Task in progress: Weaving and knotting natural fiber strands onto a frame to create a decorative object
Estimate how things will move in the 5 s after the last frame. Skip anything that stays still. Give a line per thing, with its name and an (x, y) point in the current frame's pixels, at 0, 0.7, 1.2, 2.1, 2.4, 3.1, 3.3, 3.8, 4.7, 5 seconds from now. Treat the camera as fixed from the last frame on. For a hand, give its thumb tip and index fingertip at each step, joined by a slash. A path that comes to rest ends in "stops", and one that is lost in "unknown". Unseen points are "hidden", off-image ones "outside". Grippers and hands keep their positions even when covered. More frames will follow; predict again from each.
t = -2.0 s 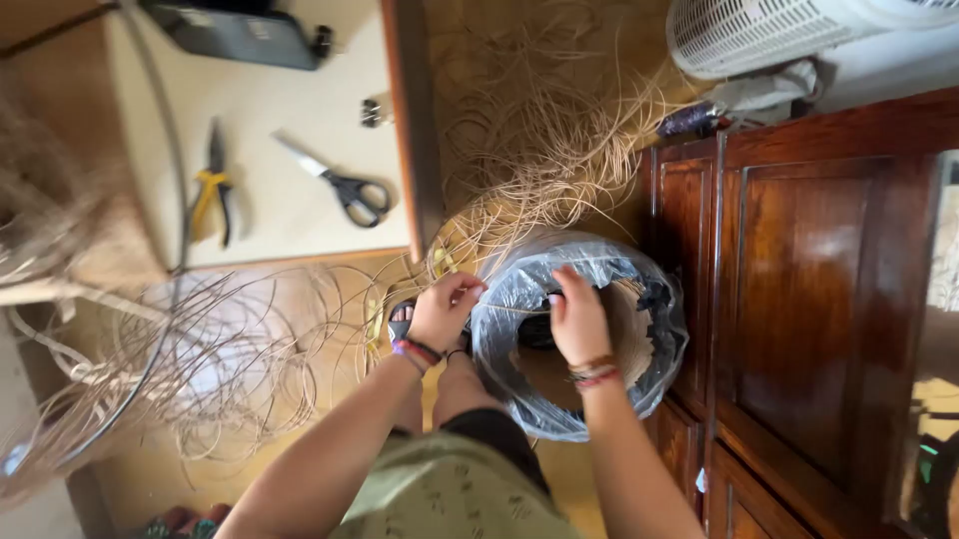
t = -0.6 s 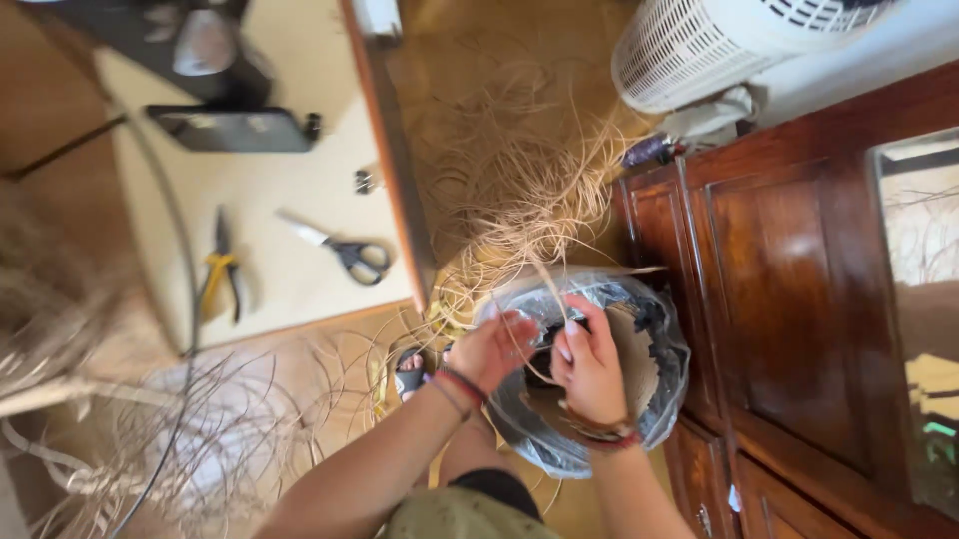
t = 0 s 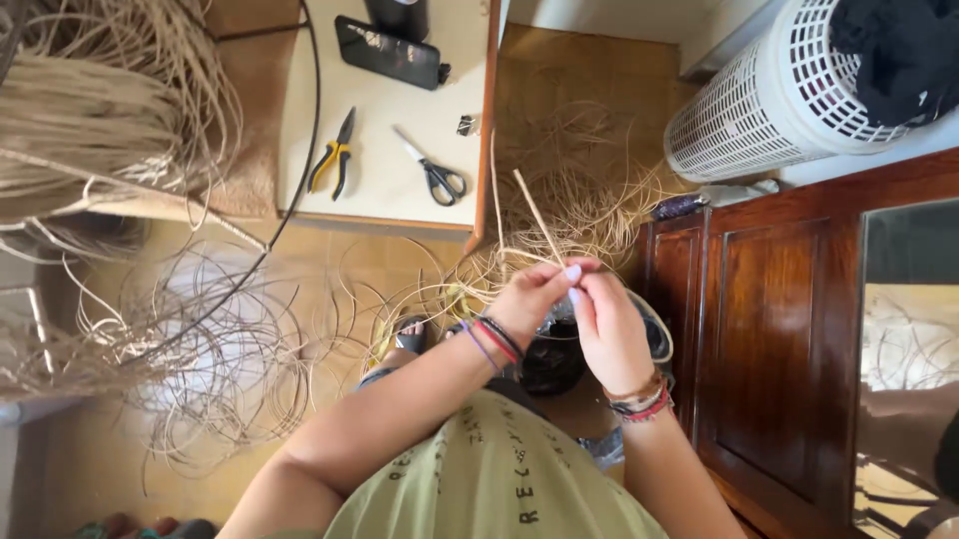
tan fiber strand: (563, 265) (575, 277) (554, 257) (553, 268) (581, 248) (616, 253) (600, 259) (563, 266) (598, 264) (593, 262)
left hand: (601, 262)/(593, 290) (548, 342)/(535, 281) (570, 302)/(566, 297) (559, 295)/(561, 292) (515, 274)/(517, 272) (480, 243)/(485, 268) (574, 284)/(578, 287) (562, 286)/(564, 281) (567, 282)/(572, 278) (562, 270)/(563, 270)
right hand: (574, 289)/(572, 281) (586, 288)/(577, 306) (561, 269)/(558, 269) (562, 271)/(556, 271) (611, 253)/(600, 244) (732, 247)/(715, 248) (626, 251)/(607, 249) (575, 262)/(561, 269) (641, 250)/(628, 245) (634, 239)/(617, 238)

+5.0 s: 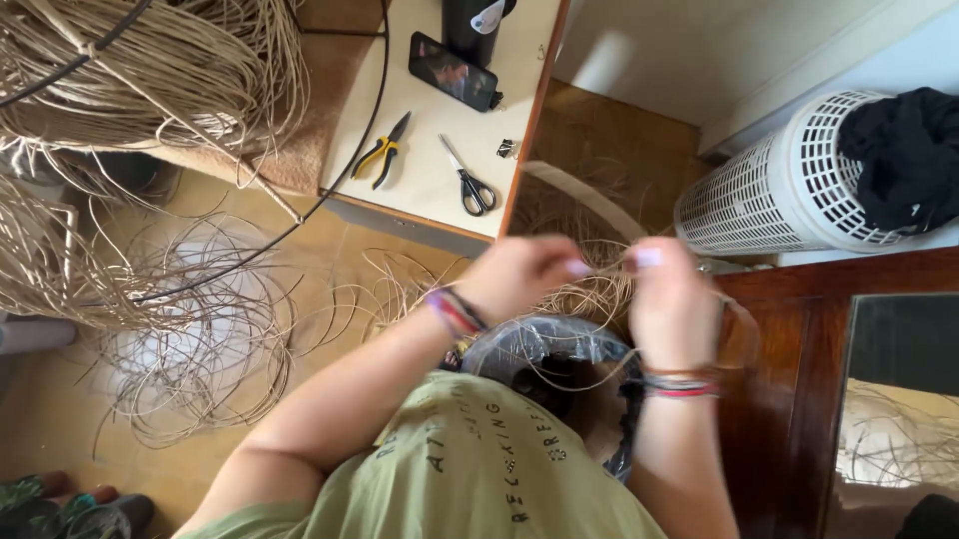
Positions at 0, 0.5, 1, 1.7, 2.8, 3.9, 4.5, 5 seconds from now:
tan fiber strand: (608, 269) (591, 257) (596, 253) (560, 250) (515, 274) (401, 267) (359, 285) (345, 249)
left hand: (581, 267)/(581, 270) (583, 257)/(586, 257) (535, 239)/(540, 242) (546, 271)/(549, 259) (445, 280)/(441, 268) (355, 226)/(375, 215) (338, 280)/(326, 237) (165, 243)/(179, 239)
right hand: (649, 257)/(633, 253) (614, 256)/(602, 246) (664, 250)/(653, 246) (579, 252)/(564, 247) (585, 262)/(575, 275) (439, 291)/(430, 305) (405, 288)/(402, 287) (513, 287)/(503, 291)

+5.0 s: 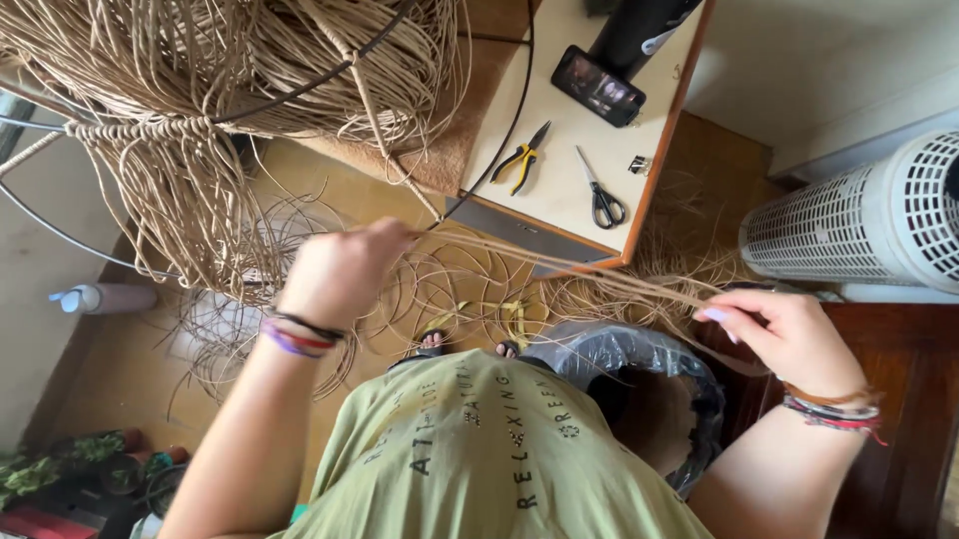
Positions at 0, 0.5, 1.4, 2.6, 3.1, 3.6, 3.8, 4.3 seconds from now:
tan fiber strand: (557, 264) (528, 301) (467, 272) (408, 274) (394, 283) (407, 254) (392, 232) (393, 241)
left hand: (390, 244)/(401, 241) (523, 321)/(519, 304) (361, 305)/(358, 316) (296, 314)/(305, 306) (315, 317)/(313, 306) (421, 266)/(407, 234) (351, 279)/(354, 267) (330, 272)/(340, 272)
right hand: (717, 314)/(699, 316) (535, 307)/(523, 303) (580, 286)/(578, 286) (521, 278)/(506, 275) (481, 268)/(470, 277) (410, 249)/(428, 259) (452, 201)/(436, 212) (462, 226)/(469, 223)

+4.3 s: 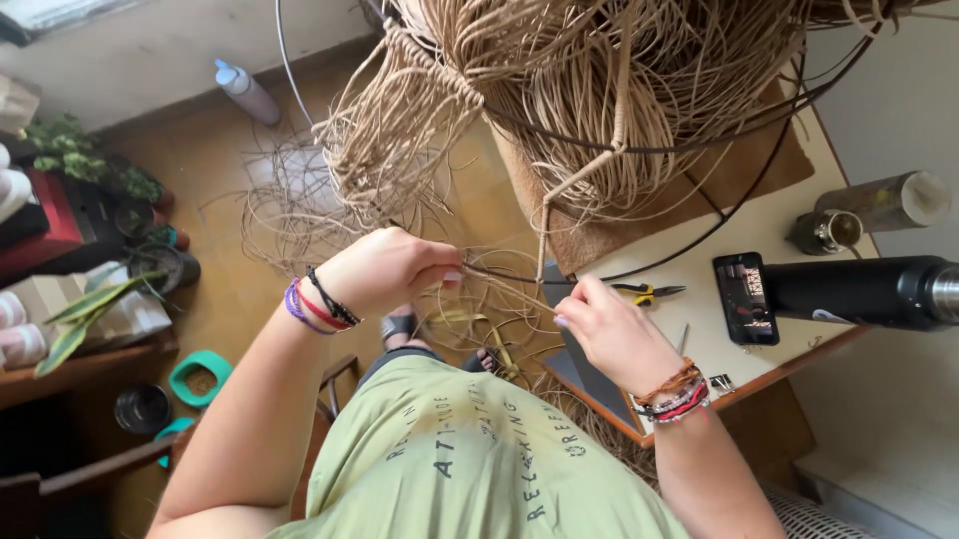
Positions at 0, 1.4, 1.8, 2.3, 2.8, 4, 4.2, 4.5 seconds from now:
tan fiber strand: (506, 287) (537, 147) (543, 182) (557, 163) (545, 176) (535, 177) (518, 201) (536, 174)
left hand: (447, 272)/(452, 276) (515, 189)/(521, 119) (518, 227)/(510, 228) (562, 145)/(555, 124) (538, 185)/(538, 177) (536, 184)/(524, 200) (478, 216)/(464, 240) (538, 183)/(540, 189)
right hand: (563, 321)/(568, 322) (549, 130)/(551, 131) (550, 206)/(537, 187) (553, 173)/(573, 159) (552, 193)/(539, 190) stops

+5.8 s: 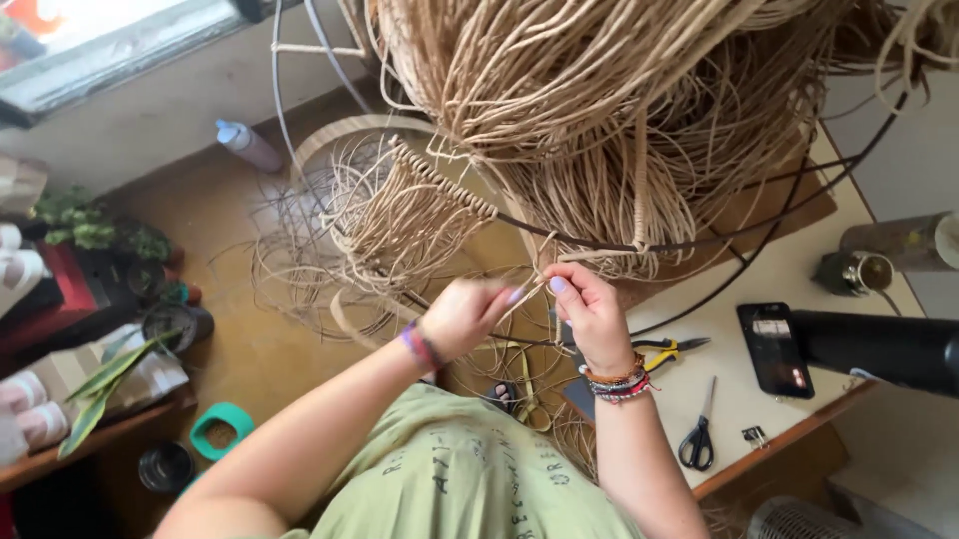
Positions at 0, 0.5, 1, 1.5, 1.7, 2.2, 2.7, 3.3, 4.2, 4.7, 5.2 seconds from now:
tan fiber strand: (535, 277) (522, 264) (526, 263) (528, 261) (513, 289) (514, 280) (521, 264) (513, 263) (495, 289) (527, 253) (533, 238)
left hand: (517, 294)/(501, 311) (510, 271)/(501, 293) (519, 275)/(506, 293) (519, 279)/(511, 299) (469, 326)/(456, 335) (483, 309)/(473, 309) (512, 276)/(524, 275) (503, 276)/(491, 305) (440, 330)/(433, 330) (522, 262)/(519, 255) (543, 209)/(530, 211)
right hand: (559, 278)/(542, 274) (537, 283)/(522, 276) (542, 278)/(526, 275) (548, 273)/(531, 268) (548, 271)/(531, 267) (543, 272)/(529, 268) (538, 269)/(524, 266) (529, 277)/(514, 271) (532, 274)/(517, 266) (537, 275)/(535, 261) (550, 267)/(525, 264)

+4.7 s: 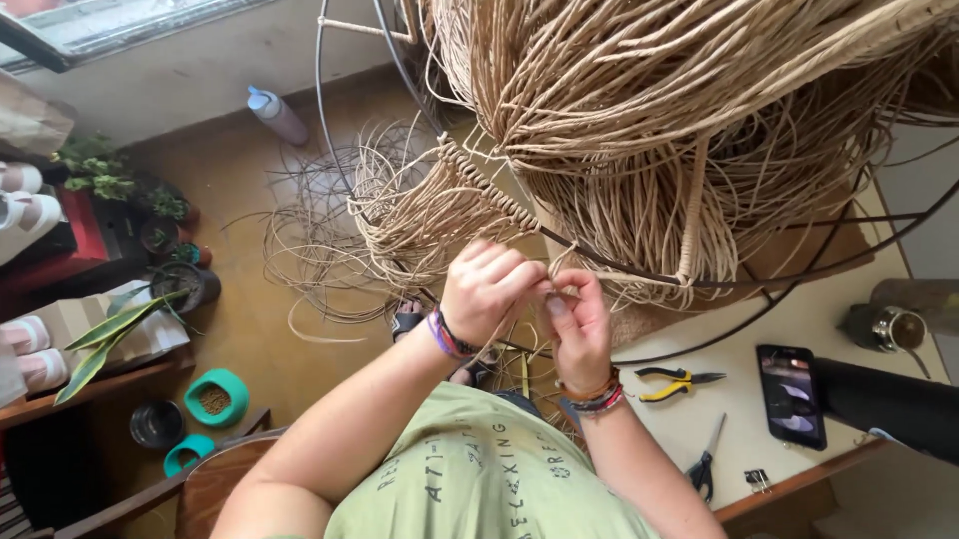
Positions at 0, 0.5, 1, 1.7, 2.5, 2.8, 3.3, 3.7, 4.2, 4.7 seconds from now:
tan fiber strand: (551, 275) (561, 263) (555, 250) (548, 250) (555, 256) (560, 261) (511, 261) (458, 278) hidden hidden
left hand: (548, 288)/(544, 278) (580, 238)/(564, 237) (577, 192)/(564, 198) (570, 173)/(569, 165) (562, 272)/(556, 252) (558, 260)/(553, 277) (477, 280)/(481, 296) (379, 274)/(352, 253) (516, 401)/(529, 393) (542, 531)/(548, 524)
right hand: (557, 298)/(557, 283) (573, 292)/(547, 286) (560, 301)/(536, 299) (555, 296)/(533, 287) (517, 361)/(527, 367) (584, 269)/(586, 246) (544, 246)/(543, 226) (547, 251)/(550, 207) (565, 443)/(580, 408) outside

